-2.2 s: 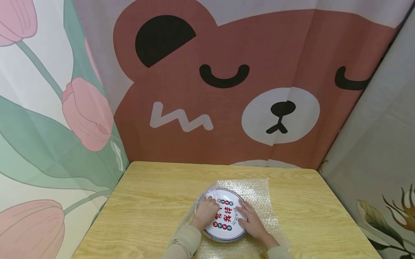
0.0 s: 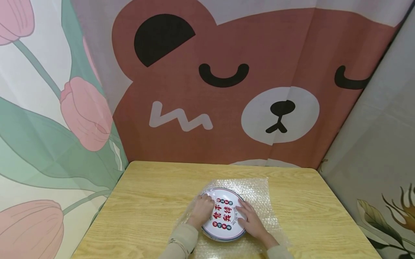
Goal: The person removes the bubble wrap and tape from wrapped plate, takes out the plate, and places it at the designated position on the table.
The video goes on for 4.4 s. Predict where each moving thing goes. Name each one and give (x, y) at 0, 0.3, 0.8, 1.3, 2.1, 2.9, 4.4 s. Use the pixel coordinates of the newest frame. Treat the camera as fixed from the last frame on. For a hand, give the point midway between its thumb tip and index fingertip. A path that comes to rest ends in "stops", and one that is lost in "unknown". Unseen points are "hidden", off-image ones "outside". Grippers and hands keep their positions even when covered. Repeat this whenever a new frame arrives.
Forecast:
left hand: (213, 205) (212, 204) (211, 203) (210, 198) (205, 197) (201, 197) (192, 196)

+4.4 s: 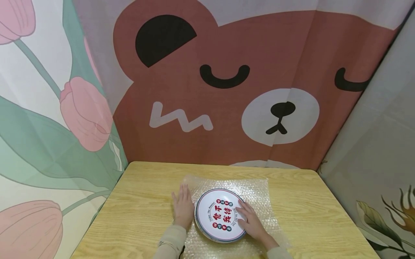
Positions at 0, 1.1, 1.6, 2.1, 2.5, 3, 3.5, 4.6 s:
left hand: (192, 197) (194, 205) (194, 210) (197, 210) stops

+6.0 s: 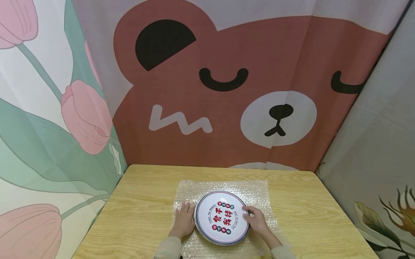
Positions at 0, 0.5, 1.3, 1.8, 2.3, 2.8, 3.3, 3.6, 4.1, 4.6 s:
white plate with red Chinese characters: (223, 217) (224, 217) (224, 217) (226, 216) (227, 217) (228, 216) (231, 216) (233, 215) (236, 215) (240, 217)
right hand: (245, 212) (246, 211) (247, 210) (248, 209) (250, 210) (252, 210) (254, 211) (256, 210) (260, 209) (265, 210)

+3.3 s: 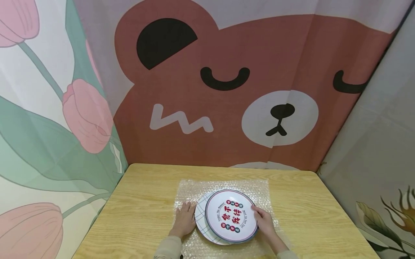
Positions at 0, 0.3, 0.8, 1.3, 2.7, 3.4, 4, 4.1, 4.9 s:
white plate with red Chinese characters: (231, 216) (234, 214) (236, 214) (241, 216) (248, 217) (253, 217) (258, 217) (260, 217) (266, 218)
right hand: (255, 210) (257, 210) (261, 209) (265, 209) (274, 212) (279, 214) (284, 214) (286, 215) (292, 217)

